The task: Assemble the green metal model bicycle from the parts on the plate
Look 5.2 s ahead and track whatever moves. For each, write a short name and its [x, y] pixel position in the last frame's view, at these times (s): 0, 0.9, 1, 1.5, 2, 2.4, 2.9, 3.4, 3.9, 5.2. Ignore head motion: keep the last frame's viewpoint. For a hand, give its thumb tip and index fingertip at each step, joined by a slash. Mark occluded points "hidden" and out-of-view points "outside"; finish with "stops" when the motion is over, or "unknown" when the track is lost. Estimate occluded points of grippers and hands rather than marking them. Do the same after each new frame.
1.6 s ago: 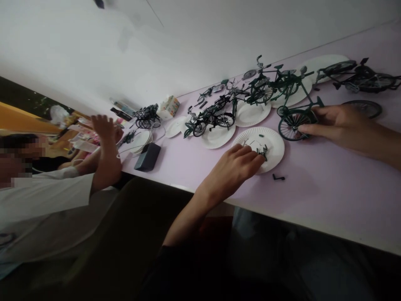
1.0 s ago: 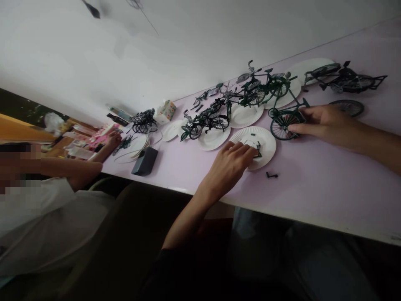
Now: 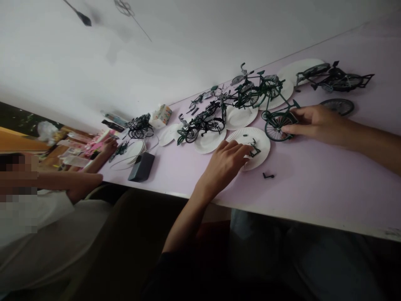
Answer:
partly assembled green model bicycle: [280, 111] [279, 113] [278, 114] [269, 120] stops
left hand: [248, 157]/[252, 154] [261, 122]/[267, 127] [264, 121]/[270, 127] [267, 133]/[269, 134] [269, 135]/[273, 134] [270, 135]/[270, 136] [269, 135]/[270, 136] [272, 137]/[268, 138] [272, 140]/[269, 138] [268, 137]/[274, 138]
right hand: [279, 129]/[280, 129] [278, 130]/[279, 127] [277, 130]/[280, 128] [270, 136]/[274, 134] [271, 134]/[276, 134] [270, 137]/[276, 136] [267, 138]/[272, 136] [270, 138]/[272, 138] [269, 138]/[272, 138] [271, 135]/[268, 134]

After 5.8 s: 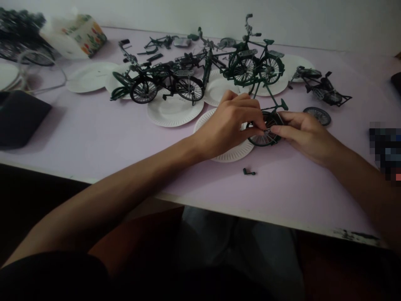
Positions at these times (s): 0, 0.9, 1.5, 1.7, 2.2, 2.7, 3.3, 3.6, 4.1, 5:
partly assembled green model bicycle: [266, 109] [267, 108] [268, 111] [267, 110] [267, 108] [266, 113] [265, 115] [265, 115] [264, 118] [261, 123]
left hand: [268, 130]/[261, 131] [266, 129]/[262, 132] [270, 135]/[269, 131] [269, 130]/[267, 132] [266, 129]/[267, 129] [265, 130]/[268, 130] [265, 133]/[268, 134] [264, 133]/[270, 134] [266, 135]/[268, 131] [270, 140]/[270, 126]

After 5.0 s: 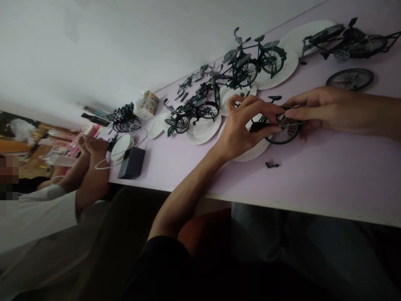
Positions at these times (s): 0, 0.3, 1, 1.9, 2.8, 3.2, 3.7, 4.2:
left hand: [283, 129]/[280, 114] [282, 125]/[276, 116] [284, 123]/[278, 117] [290, 125]/[286, 116] [280, 122]/[292, 114] [286, 120]/[292, 113] [282, 120]/[289, 116] [285, 118]/[287, 113]

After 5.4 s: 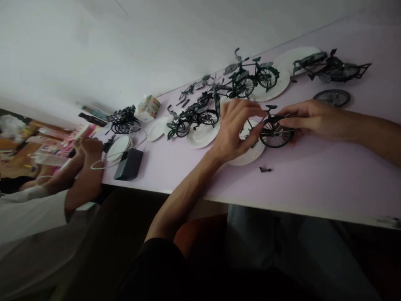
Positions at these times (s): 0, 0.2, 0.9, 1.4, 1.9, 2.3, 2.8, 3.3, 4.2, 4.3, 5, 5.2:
partly assembled green model bicycle: [267, 125] [271, 122] [265, 120] [270, 117] [297, 108] [284, 124] [283, 137] [285, 140] [276, 138] [275, 139] [282, 140] [286, 142]
small silver handlebar piece: hidden hidden hidden hidden hidden hidden hidden hidden hidden hidden [244, 132] [238, 123]
left hand: [258, 122]/[263, 117] [226, 102]/[230, 100] [240, 101]/[239, 114] [242, 102]/[241, 120] [232, 123]/[232, 126] [224, 136]/[233, 138] [223, 136]/[232, 141] [230, 133]/[236, 134] [237, 125]/[249, 121] [237, 125]/[249, 123] [243, 133]/[250, 128] [234, 125]/[242, 122]
right hand: [274, 123]/[268, 121] [280, 121]/[276, 116] [280, 116]/[280, 114] [281, 114]/[283, 114] [298, 99]/[302, 100] [288, 114]/[292, 114] [278, 126]/[305, 127] [280, 127]/[313, 124] [275, 124]/[279, 127] [273, 127]/[276, 130] [273, 135]/[270, 128] [278, 136]/[273, 133]

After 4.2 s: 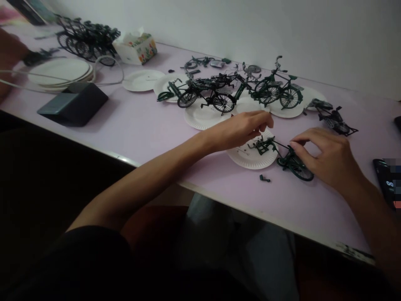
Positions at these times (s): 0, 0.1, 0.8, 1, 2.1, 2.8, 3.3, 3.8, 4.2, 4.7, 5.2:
partly assembled green model bicycle: [286, 156] [286, 157] [286, 160] [290, 163] [299, 171] [293, 164] [290, 158] [290, 158] [290, 159] [289, 169] [284, 168]
small silver handlebar piece: hidden hidden [256, 138] [256, 127] [260, 128] stops
left hand: [258, 128]/[269, 130] [257, 128]/[267, 132] [256, 138]/[263, 137] [253, 127]/[260, 128] [260, 130]/[267, 132] [262, 132]/[266, 134] [264, 136]/[266, 137] stops
right hand: [293, 144]/[292, 148] [290, 146]/[288, 150] [283, 153]/[280, 145] [286, 155]/[282, 150] [291, 151]/[282, 152] [293, 149]/[286, 143] [292, 147]/[288, 140] [291, 143]/[286, 150] [290, 143]/[286, 134] [289, 143]/[287, 145] [289, 145]/[288, 144]

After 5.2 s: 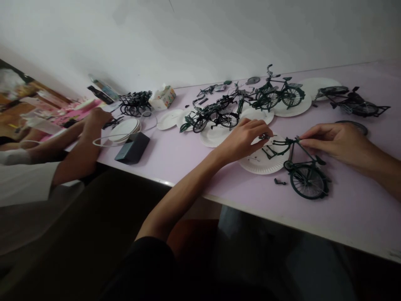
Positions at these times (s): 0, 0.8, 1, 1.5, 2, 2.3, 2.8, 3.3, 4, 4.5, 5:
partly assembled green model bicycle: [299, 167] [300, 164] [300, 164] [300, 164] [308, 169] [308, 169] [305, 166] [306, 166] [300, 169] stops
small silver handlebar piece: [264, 136] [278, 140] [287, 143] [310, 124] [313, 133] [310, 137] stops
left hand: [269, 138]/[271, 139] [279, 140]/[275, 140] [287, 146]/[282, 143] [257, 129]/[259, 130] [288, 159]/[279, 144] [280, 151]/[274, 152] [282, 147]/[275, 151] [282, 146]/[275, 151] [281, 147]/[272, 151] stops
right hand: [297, 143]/[299, 141] [298, 143]/[288, 134] [288, 149]/[283, 148] [308, 131]/[303, 125] [303, 138]/[307, 134] [301, 143]/[306, 138] [303, 142]/[303, 142] [302, 142]/[300, 141] stops

